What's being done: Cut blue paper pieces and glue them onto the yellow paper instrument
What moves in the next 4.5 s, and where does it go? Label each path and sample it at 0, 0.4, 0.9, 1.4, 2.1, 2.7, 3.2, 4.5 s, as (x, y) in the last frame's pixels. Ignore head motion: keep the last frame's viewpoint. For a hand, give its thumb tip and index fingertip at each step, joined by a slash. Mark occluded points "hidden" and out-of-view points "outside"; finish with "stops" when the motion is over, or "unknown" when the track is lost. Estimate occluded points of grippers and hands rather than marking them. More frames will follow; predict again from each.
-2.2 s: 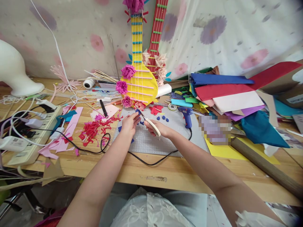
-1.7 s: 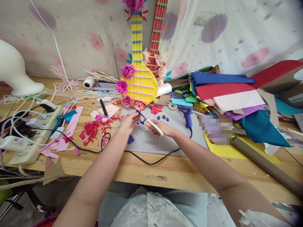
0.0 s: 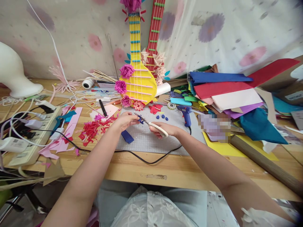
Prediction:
white-handled scissors: (154, 126) (153, 126) (152, 120) (150, 120) (155, 114) (145, 113) (146, 110) (175, 112)
left hand: (140, 118)/(133, 114) (139, 119)/(133, 115) (142, 120)/(134, 116) (142, 121)/(134, 116) (143, 118)/(135, 116) (140, 118)/(130, 116) (131, 116)/(121, 116) (162, 131)/(157, 121)
right hand: (147, 128)/(153, 130) (147, 129)/(153, 130) (144, 119)/(146, 123) (143, 123)/(143, 121) (143, 118)/(150, 116) (142, 118)/(146, 116) (139, 116)/(145, 113) (163, 116)/(170, 114)

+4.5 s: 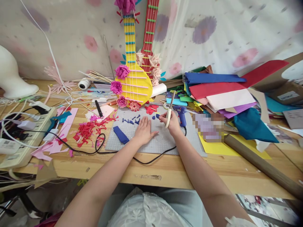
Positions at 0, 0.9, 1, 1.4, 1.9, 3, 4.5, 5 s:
white-handled scissors: (169, 112) (171, 111) (171, 111) (171, 110) (150, 124) (150, 120) (141, 118) (143, 118)
long blue paper strip: hidden hidden hidden hidden hidden (132, 112) (133, 123) (134, 123)
blue paper scraps: (132, 120) (111, 117) stops
left hand: (157, 131)/(152, 121) (131, 116)/(130, 114) (130, 115)/(129, 114) (126, 113)/(125, 108) (109, 117)/(107, 112) (130, 120)/(129, 121) (133, 122)/(130, 118) (136, 125)/(135, 118)

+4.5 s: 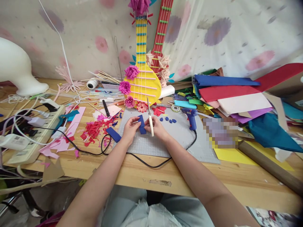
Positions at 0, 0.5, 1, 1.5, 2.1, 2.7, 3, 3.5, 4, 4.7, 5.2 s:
white-handled scissors: (150, 119) (152, 119) (152, 119) (151, 119) (152, 119) (150, 120) (148, 122) (148, 122) (148, 115) (169, 123) (163, 122)
left hand: (141, 123)/(138, 118) (144, 126)/(143, 118) (143, 125)/(146, 121) (136, 120)/(140, 120) (139, 119)/(138, 116) (139, 118)/(137, 116) (137, 115)/(134, 117) (137, 116)/(133, 115) (141, 117)/(137, 115) (142, 123)/(142, 115) (143, 125)/(143, 116)
right hand: (142, 129)/(148, 121) (144, 127)/(149, 121) (144, 129)/(149, 121) (144, 129)/(149, 122) (145, 128)/(148, 121) (144, 130)/(147, 123) (143, 133)/(145, 125) (141, 130)/(146, 124) (139, 124)/(146, 118) (166, 129)/(170, 128) (159, 128)/(164, 126)

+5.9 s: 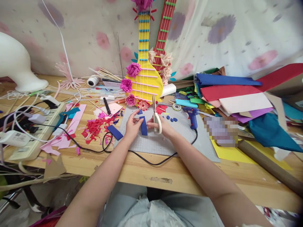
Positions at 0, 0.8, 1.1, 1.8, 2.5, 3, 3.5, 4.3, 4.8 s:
white-handled scissors: (156, 117) (162, 116) (164, 122) (172, 109) (168, 101) (168, 99) (173, 107) stops
long blue paper strip: (143, 125) (115, 114) (116, 115) stops
small blue paper square: (140, 112) (117, 109) (118, 111) (145, 114) (143, 115) (145, 118) (148, 121) stops
left hand: (143, 118)/(139, 110) (121, 115)/(119, 107) (125, 107)/(124, 102) (147, 119)/(145, 113) (144, 118)/(139, 114) (145, 122)/(141, 113) (149, 122)/(144, 116) (149, 118)/(144, 114) (150, 119)/(144, 114)
right hand: (147, 124)/(153, 120) (153, 119)/(158, 117) (158, 121)/(162, 122) (169, 112)/(173, 114) (171, 104)/(173, 102) (168, 104)/(171, 100) (151, 120)/(154, 115) (152, 119)/(154, 116) (148, 122)/(153, 116)

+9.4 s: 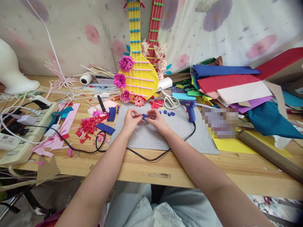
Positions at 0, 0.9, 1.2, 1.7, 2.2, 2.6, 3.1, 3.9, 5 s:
left hand: (144, 116)/(136, 112) (142, 117)/(136, 113) (142, 118)/(137, 113) (143, 116)/(137, 113) (145, 118)/(138, 111) (144, 117)/(140, 112) (143, 116)/(138, 112) (145, 113)/(142, 113) (146, 117)/(144, 115)

